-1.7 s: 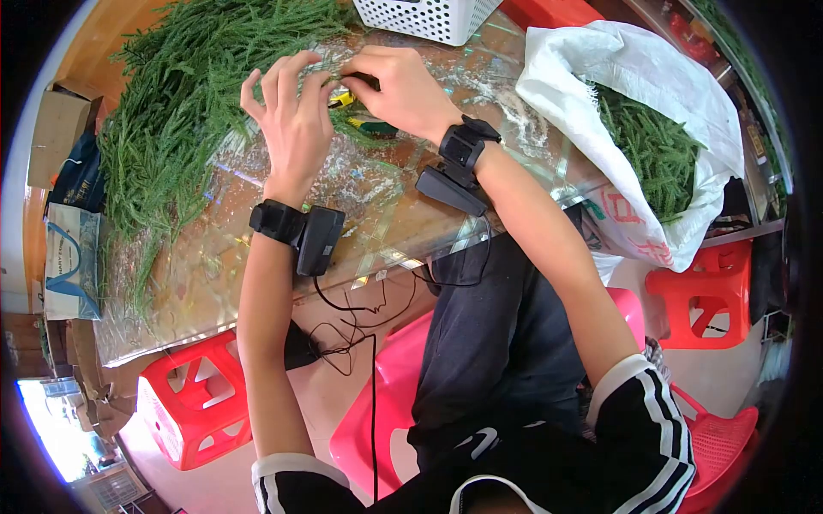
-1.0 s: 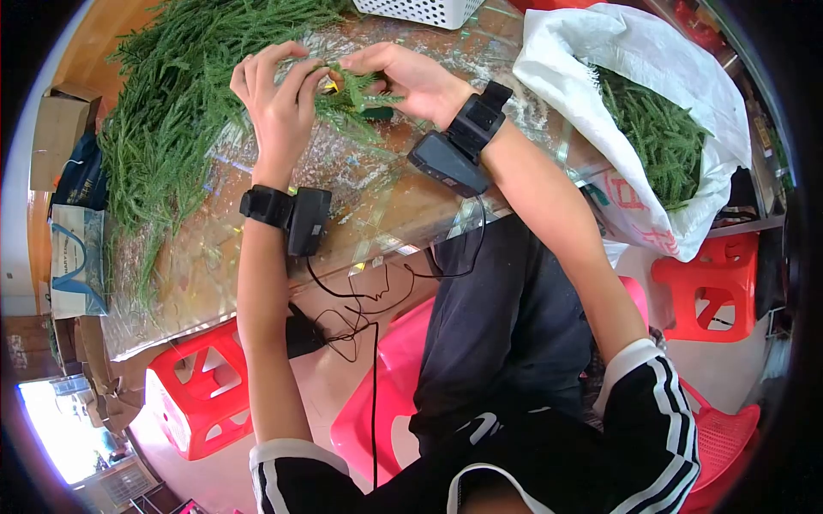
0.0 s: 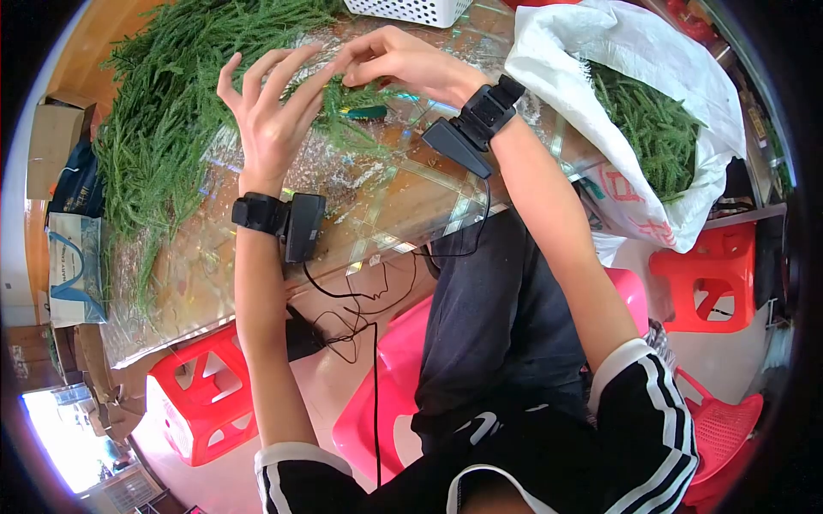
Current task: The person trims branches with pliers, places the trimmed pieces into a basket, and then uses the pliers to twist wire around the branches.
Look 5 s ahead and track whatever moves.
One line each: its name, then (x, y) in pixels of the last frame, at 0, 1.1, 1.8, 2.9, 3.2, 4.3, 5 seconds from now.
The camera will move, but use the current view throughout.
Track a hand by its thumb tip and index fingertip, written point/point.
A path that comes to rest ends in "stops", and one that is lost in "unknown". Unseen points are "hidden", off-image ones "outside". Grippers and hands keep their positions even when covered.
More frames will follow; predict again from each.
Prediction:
green conifer sprig: (345, 105) (342, 116) (308, 93) (304, 65) (301, 53) (337, 94) (328, 91)
left hand: (320, 89)/(334, 68) (314, 95)/(303, 89) (293, 68)/(308, 71) (284, 53)/(294, 55) (300, 65)/(281, 65) (316, 74)/(311, 64) (310, 73)/(304, 65)
right hand: (345, 81)/(332, 79) (329, 90)/(323, 92) (328, 88)/(323, 75) (327, 49)/(327, 38) (332, 48)/(328, 27) (335, 68)/(332, 62) (332, 69)/(337, 61)

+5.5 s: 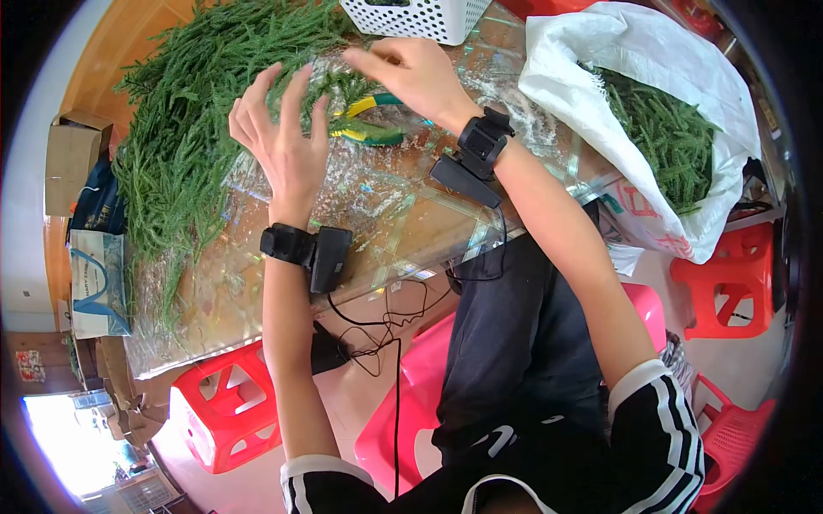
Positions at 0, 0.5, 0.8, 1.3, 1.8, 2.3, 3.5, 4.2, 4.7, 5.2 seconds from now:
green conifer sprig: (339, 90) (356, 105) (342, 103) (350, 103) (327, 108) (320, 107) (269, 96) (275, 104) (292, 113) (266, 105)
yellow and green handled pliers: (350, 118) (350, 118) (350, 118) (350, 118) (350, 118) (350, 118) (339, 125) (362, 33) (376, 28) (342, 82)
left hand: (324, 98)/(312, 85) (336, 117)/(344, 94) (327, 119)/(336, 90) (343, 119)/(344, 80) (320, 116)/(320, 90) (303, 114)/(303, 87) (260, 105)/(260, 110) (251, 105)/(259, 104) (271, 111)/(271, 116) (249, 111)/(246, 112)
right hand: (344, 73)/(364, 70) (365, 105)/(371, 77) (354, 108)/(355, 68) (359, 99)/(360, 69) (335, 110)/(329, 65) (347, 112)/(345, 88) (358, 143)/(364, 124) (378, 45)/(380, 50) (389, 57)/(366, 38) (370, 107)/(334, 72)

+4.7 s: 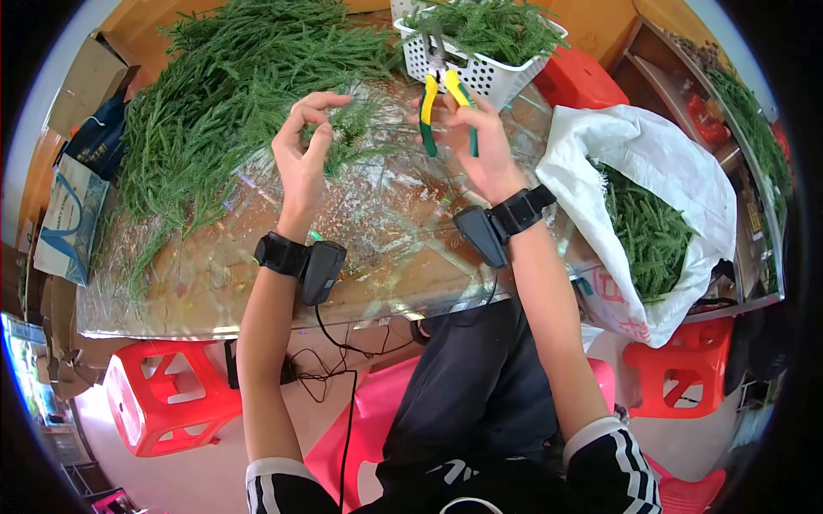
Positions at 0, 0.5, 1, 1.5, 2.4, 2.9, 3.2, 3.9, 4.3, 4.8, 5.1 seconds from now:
green conifer sprig: (345, 134) (323, 116) (321, 114) (343, 127) (355, 138) (364, 143) (371, 145) (369, 149) stops
yellow and green handled pliers: (442, 85) (396, 121) (382, 140) (399, 121) (410, 118) (413, 118) (412, 115) (403, 131) (396, 140) (396, 131) (397, 131)
left hand: (326, 124)/(324, 129) (305, 115)/(303, 115) (316, 118)/(306, 107) (352, 130)/(344, 119) (338, 116)/(347, 117) (347, 118)/(353, 124) (352, 118)/(360, 123) (357, 119)/(363, 125) (361, 117)/(366, 119) (351, 120)/(362, 111) (344, 122)/(355, 111)
right hand: (448, 116)/(431, 90) (415, 154)/(394, 110) (406, 174)/(376, 137) (414, 158)/(391, 124) (413, 155)/(398, 116) (415, 154)/(404, 117) (415, 153)/(405, 118) (409, 165)/(398, 122) (402, 176)/(393, 129) (409, 154)/(405, 113) (408, 157)/(403, 114)

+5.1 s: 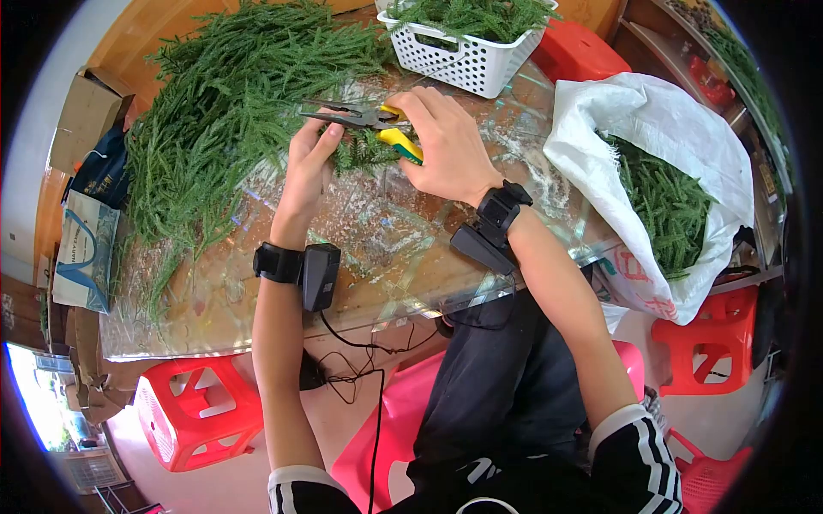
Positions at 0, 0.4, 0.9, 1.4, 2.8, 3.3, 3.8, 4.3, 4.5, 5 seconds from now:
green conifer sprig: (363, 150) (367, 133) (361, 128) (366, 129) (364, 127) (365, 126) (367, 127) (362, 122) stops
yellow and green handled pliers: (388, 126) (397, 117) (401, 118) (397, 121) (390, 129) (390, 129) (392, 129) (420, 104) (424, 122) (444, 142)
left hand: (335, 124)/(346, 111) (349, 122)/(348, 117) (353, 128)/(346, 118) (347, 127)/(346, 119) (348, 132)/(341, 128) (348, 128)/(340, 124) (350, 128)/(343, 125) (345, 119)/(342, 118) (340, 116)/(334, 112) (328, 116)/(336, 110)
right hand: (406, 151)/(394, 108) (409, 150)/(394, 104) (411, 149)/(398, 101) (409, 152)/(397, 106) (412, 159)/(391, 109) (415, 154)/(393, 111) (413, 155)/(398, 116) (421, 131)/(429, 94) (435, 144)/(445, 114) (403, 122)/(409, 80)

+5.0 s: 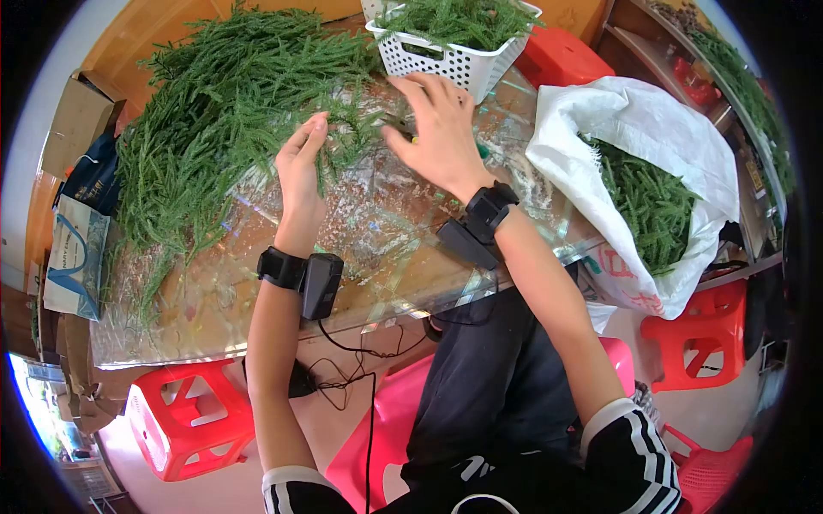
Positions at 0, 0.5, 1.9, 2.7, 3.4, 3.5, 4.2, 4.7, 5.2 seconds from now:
green conifer sprig: (347, 131) (360, 126) (362, 88) (444, 7) (460, 19) (457, 18) hidden hidden hidden
left hand: (318, 123)/(326, 117) (341, 123)/(365, 124) (313, 115)/(343, 102) (354, 134)/(354, 119) (344, 130)/(361, 127) (329, 125)/(350, 126) (303, 123)/(356, 131) (344, 141)/(340, 125) (359, 150)/(368, 130)
right hand: (390, 128)/(396, 88) (375, 114)/(357, 95) (397, 68)/(418, 73) outside (463, 30)/(473, 36) (461, 31)/(472, 35) (434, 16)/(423, 68) (383, 91)/(365, 133) (381, 115)/(392, 119)

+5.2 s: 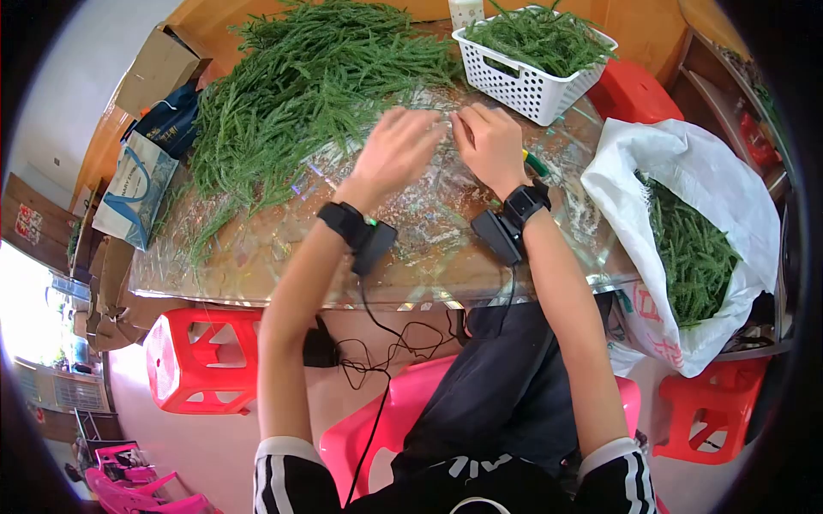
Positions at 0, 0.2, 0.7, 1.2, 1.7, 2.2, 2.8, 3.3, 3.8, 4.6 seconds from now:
green conifer sprig: hidden hidden (350, 115) (353, 117) (344, 111) (367, 102) (397, 139) (404, 120) (407, 113) (394, 113)
left hand: (431, 145)/(442, 129) (376, 91)/(372, 86) (349, 92)/(337, 93) (343, 76)/(347, 81) (333, 79)/(336, 71) (339, 67)/(340, 49) (366, 118)/(364, 103) (371, 112)/(380, 102) (403, 131)/(409, 117) (410, 124)/(399, 109)
right hand: (455, 119)/(464, 124) (462, 115)/(469, 121) (458, 111)/(464, 117) (476, 104)/(479, 113) (473, 111)/(476, 120) (466, 114)/(467, 98) (434, 151)/(435, 131) (439, 143)/(442, 136) (446, 141)/(448, 133) (434, 143)/(440, 133)

